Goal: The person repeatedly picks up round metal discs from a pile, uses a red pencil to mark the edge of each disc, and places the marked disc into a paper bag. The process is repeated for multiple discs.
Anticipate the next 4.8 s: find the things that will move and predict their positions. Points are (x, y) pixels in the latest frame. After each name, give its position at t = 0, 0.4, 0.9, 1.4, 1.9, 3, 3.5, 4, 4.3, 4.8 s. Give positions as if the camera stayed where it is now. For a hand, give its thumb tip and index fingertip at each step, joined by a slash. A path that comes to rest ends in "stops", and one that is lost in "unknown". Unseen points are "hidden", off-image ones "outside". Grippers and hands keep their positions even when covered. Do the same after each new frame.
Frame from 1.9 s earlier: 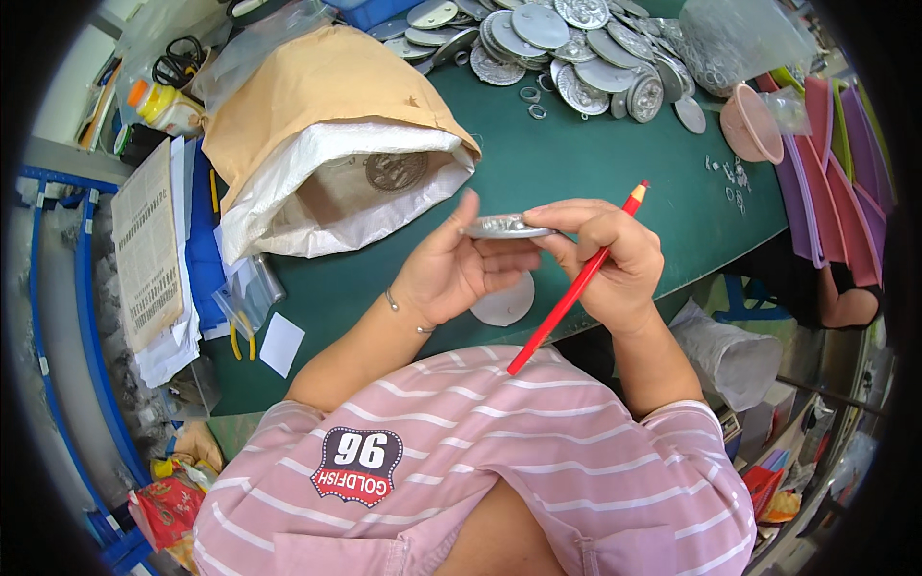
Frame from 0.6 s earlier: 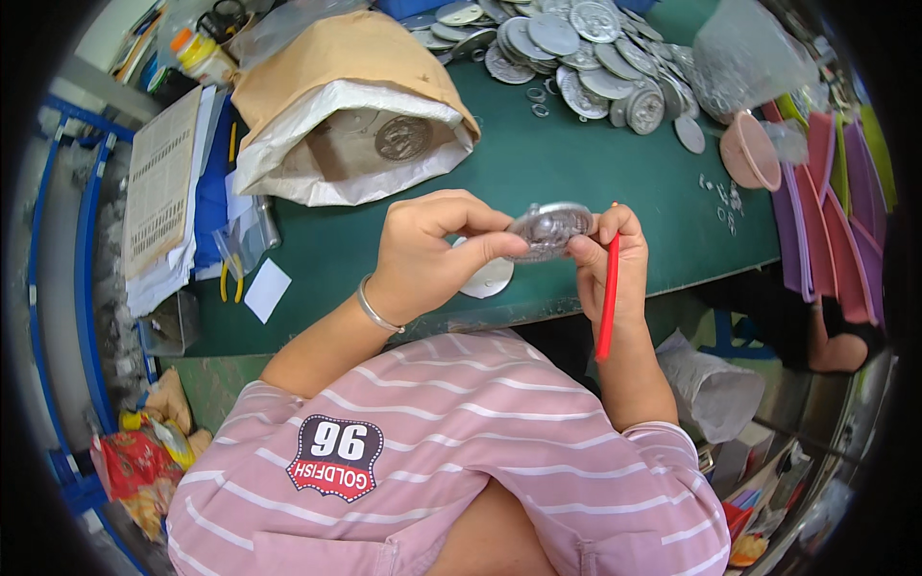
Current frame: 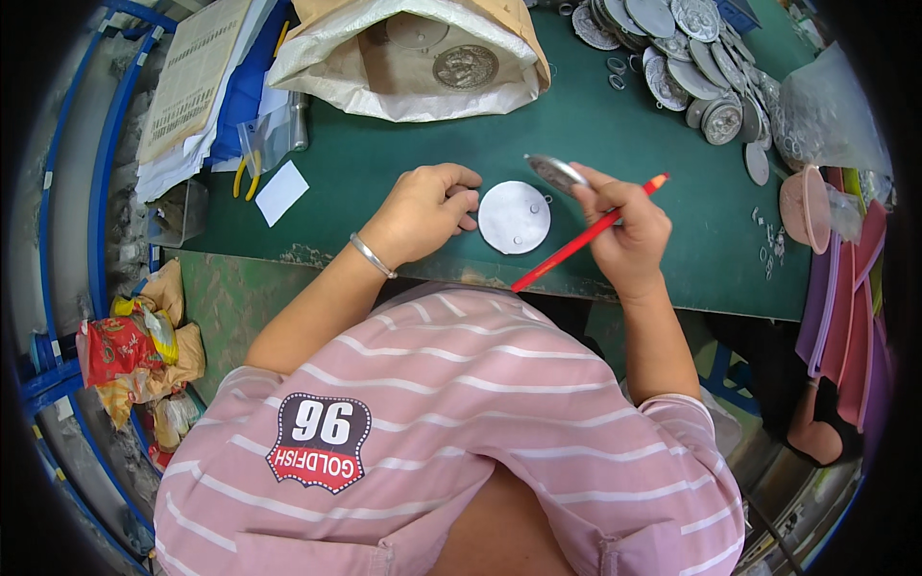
red pencil: (591, 233) (629, 213) (689, 239) (697, 227) (687, 216) (606, 241) (695, 114) (628, 21) (710, 47) (666, 214)
round embossed metal disc: (559, 176) (587, 168) (585, 163) (580, 158) (566, 153) (579, 141) (562, 193) (562, 193) (562, 193) hidden
round embossed metal disc: (514, 217) (524, 219) (490, 166) (491, 156) (490, 162) (501, 112) (501, 157) (521, 209) (512, 202) (512, 202)
round embossed metal disc: (650, 16) (650, 16) (650, 16) (650, 16) (650, 16) (650, 16) (650, 16) (643, 10) (661, 17) (544, 153)
left hand: (473, 194)/(477, 184) (514, 259)/(526, 187) (478, 153)/(490, 157) (453, 144)/(485, 148) (458, 148)/(497, 156) (485, 157)/(500, 91) (500, 159)/(509, 135) (517, 189)/(526, 164) (515, 145)/(523, 120) (522, 160)/(537, 136)
right hand: (579, 189)/(601, 201) (623, 179)/(641, 192) (644, 188)/(659, 202) (644, 187)/(656, 201) (635, 185)/(646, 198) (603, 190)/(622, 199) (699, 93)/(715, 101) (631, 20)/(655, 20) (688, 20)/(708, 36) (627, 137)/(643, 153)

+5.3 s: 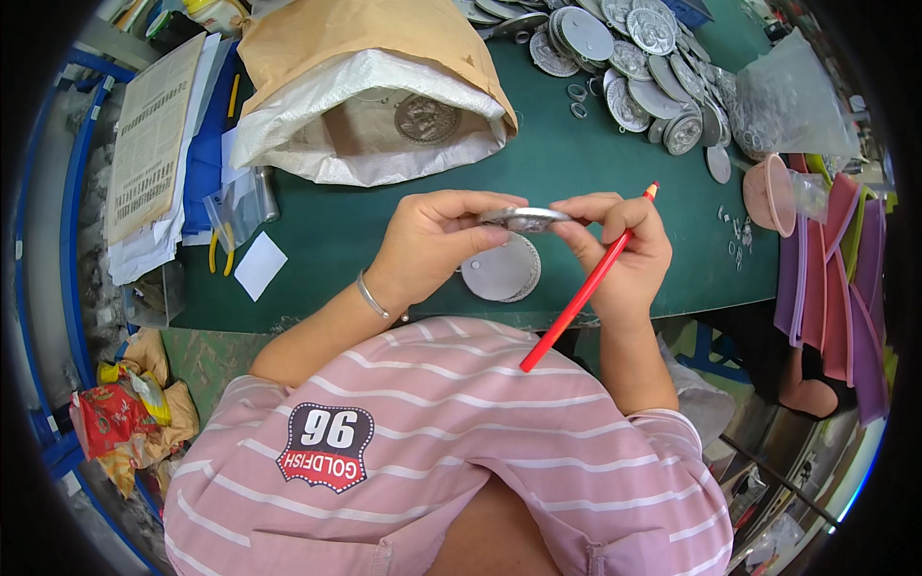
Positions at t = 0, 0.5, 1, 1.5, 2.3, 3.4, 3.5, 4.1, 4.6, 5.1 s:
red pencil: (591, 279) (579, 278) (576, 270) (559, 281) (624, 297) (566, 287) (563, 283) (583, 279) (572, 287) (616, 319)
round embossed metal disc: (524, 217) (514, 227) (508, 217) (502, 207) (479, 200) (494, 232) (490, 230) (512, 225) (508, 232) (491, 216)
left hand: (504, 235)/(516, 205) (496, 236)/(514, 205) (488, 211)/(512, 213) (496, 220)/(494, 182) (489, 209)/(493, 193) (505, 245)/(498, 225) (500, 238)/(497, 219) (493, 235)/(489, 218) (495, 242)/(504, 217) (478, 227)/(485, 207)
right hand: (558, 225)/(603, 235) (544, 237)/(592, 247) (562, 220)/(587, 221) (534, 234)/(574, 225) (569, 235)/(562, 230) (518, 244)/(566, 250) (515, 246)/(558, 250) (538, 237)/(586, 235) (528, 245)/(574, 244) (558, 264)/(557, 254)

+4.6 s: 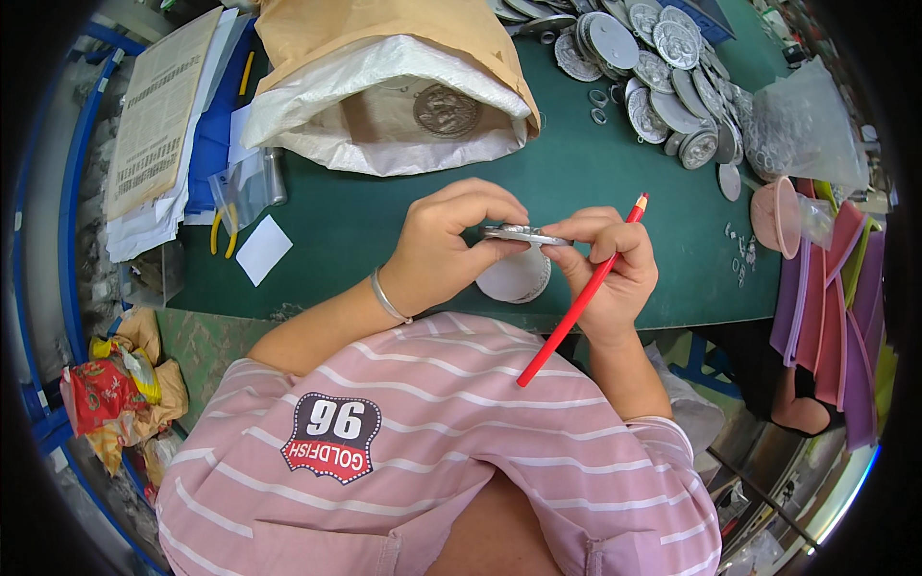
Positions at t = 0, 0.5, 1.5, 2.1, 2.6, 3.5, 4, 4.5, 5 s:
red pencil: (585, 294) (629, 330) (625, 324) (640, 332) (644, 341) (629, 258) (566, 243) (561, 249) (565, 253)
round embossed metal disc: (526, 235) (510, 217) (512, 220) (510, 225) (506, 230) (548, 202) (520, 206) stops
left hand: (510, 243)/(521, 219) (494, 226)/(504, 208) (497, 228)/(496, 212) (506, 234)/(494, 214) (504, 230)/(486, 221) (498, 206)/(517, 195) (475, 172)/(486, 160) (477, 183)/(485, 166) (475, 195)/(477, 174)
right hand: (544, 248)/(590, 251) (575, 271)/(575, 262) (562, 262)/(567, 263) (594, 274)/(593, 272) (612, 292)/(592, 274) (576, 203)/(590, 211) (550, 233)/(580, 219) (552, 241)/(570, 223) (555, 237)/(569, 232)

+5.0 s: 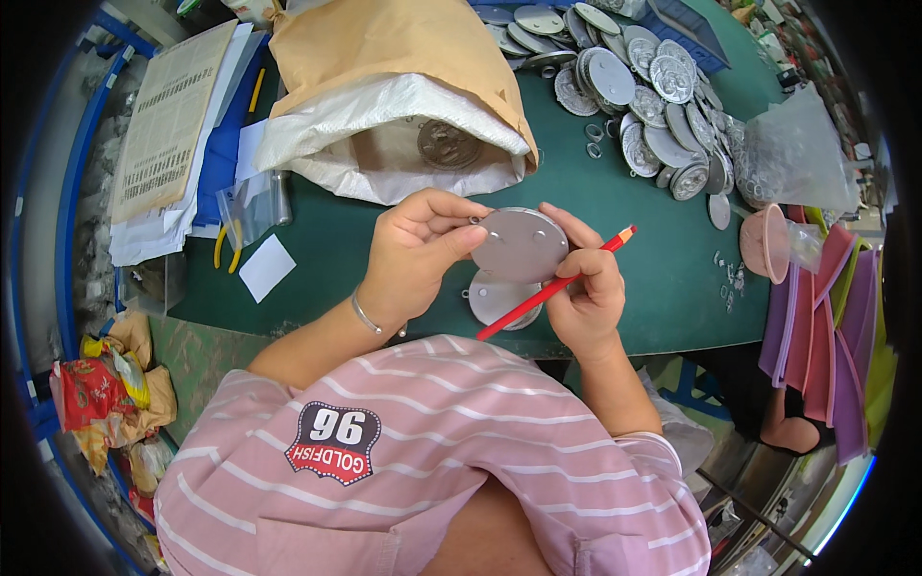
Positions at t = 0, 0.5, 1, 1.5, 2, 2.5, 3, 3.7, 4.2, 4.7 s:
red pencil: (558, 284) (602, 107) (669, 210) (600, 301) (681, 299) (672, 293) (675, 294) (676, 288) (675, 296) (661, 305)
round embossed metal disc: (609, 76) (608, 70) (608, 146) (558, 247) (537, 243) (527, 252) (525, 256) (530, 253) (531, 254) (515, 256)
left hand: (476, 228)/(477, 207) (382, 91)/(377, 75) (529, 235)/(520, 171) (522, 246)/(527, 231) (506, 257)/(507, 237) (502, 263)/(504, 244) (498, 264)/(502, 247) (496, 269)/(494, 250) (501, 269)/(501, 252) (499, 266)/(506, 250)
right hand: (548, 267)/(562, 264) (603, 106)/(623, 94) (636, 148)/(664, 163) (569, 251)/(612, 266) (657, 243)/(635, 247) (630, 240)/(609, 260) (629, 238)/(609, 261) (632, 232)/(608, 254) (639, 245)/(619, 263) (610, 244)/(595, 265)

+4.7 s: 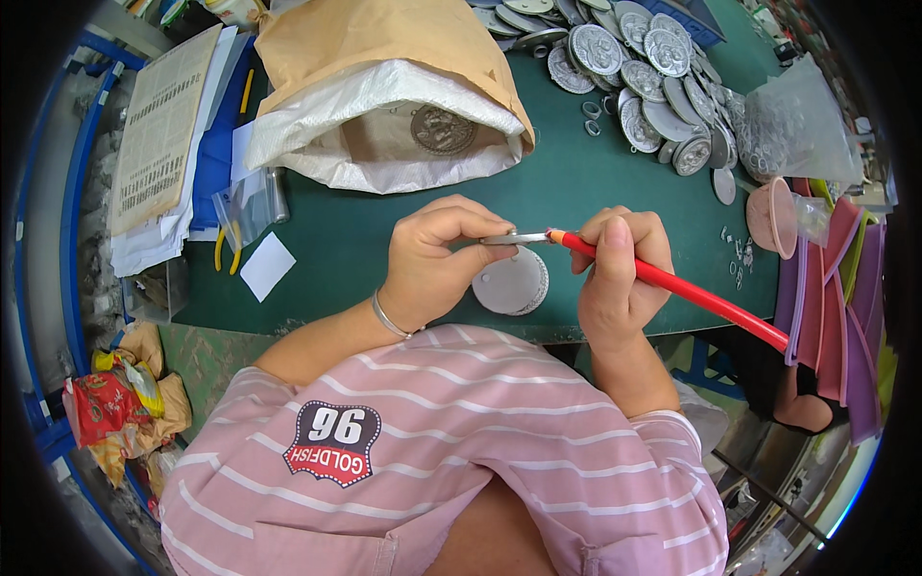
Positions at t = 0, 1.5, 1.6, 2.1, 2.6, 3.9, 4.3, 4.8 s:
red pencil: (670, 282) (638, 285) (630, 291) (567, 287) (663, 280) (609, 289) (665, 304) (662, 283)
left hand: (500, 250)/(506, 233) (495, 243)/(501, 225) (492, 241)/(494, 215) (505, 250)/(493, 231) (506, 249)/(488, 240) (490, 236)/(487, 222) (485, 235)/(483, 226) (483, 238)/(480, 231)
right hand: (613, 221)/(598, 243) (567, 237)/(563, 255) (553, 240)/(564, 244) (536, 245)/(578, 254) (640, 219)/(624, 181) (558, 235)/(595, 218) (618, 253)/(602, 243) (594, 252)/(582, 257)

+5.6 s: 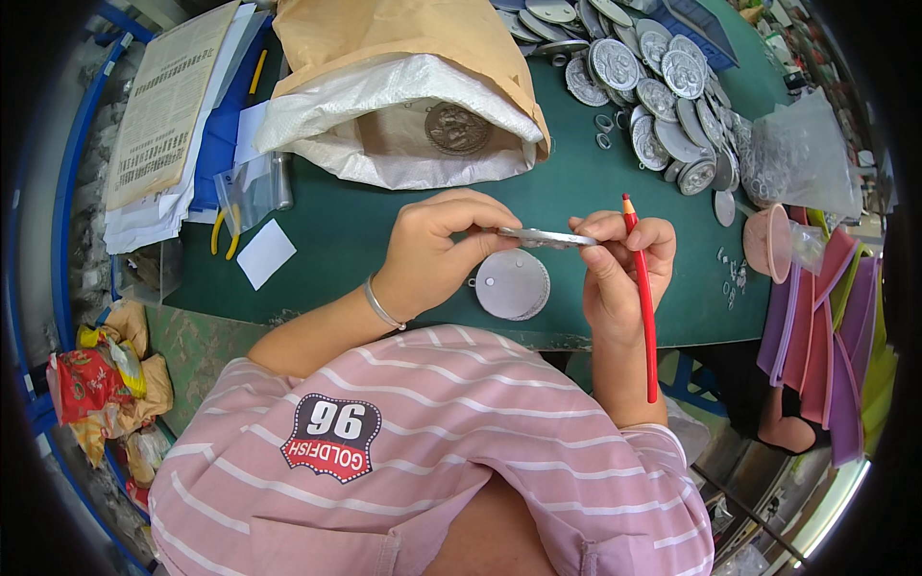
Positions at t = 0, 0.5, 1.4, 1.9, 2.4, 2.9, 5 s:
red pencil: (644, 297) (613, 311) (632, 278) (598, 301) (647, 289) (658, 231) (598, 300)
round embossed metal disc: (547, 236) (546, 232) (542, 219) (486, 240) (477, 226) hidden (404, 111)
round embossed metal disc: (615, 63) (615, 63) (615, 63) (615, 63) (615, 63) (615, 63) (522, 235)
left hand: (505, 250)/(514, 224) (503, 240)/(514, 226) (491, 231)/(506, 223) (443, 164)/(512, 188) (438, 158)/(501, 163) (399, 48)/(396, 37) (506, 207)/(531, 220)
right hand: (583, 248)/(630, 240) (582, 242)/(609, 259) (583, 224)/(594, 210) (541, 264)/(571, 260) (608, 228)/(620, 238) (626, 165)/(639, 176) (572, 240)/(603, 252)

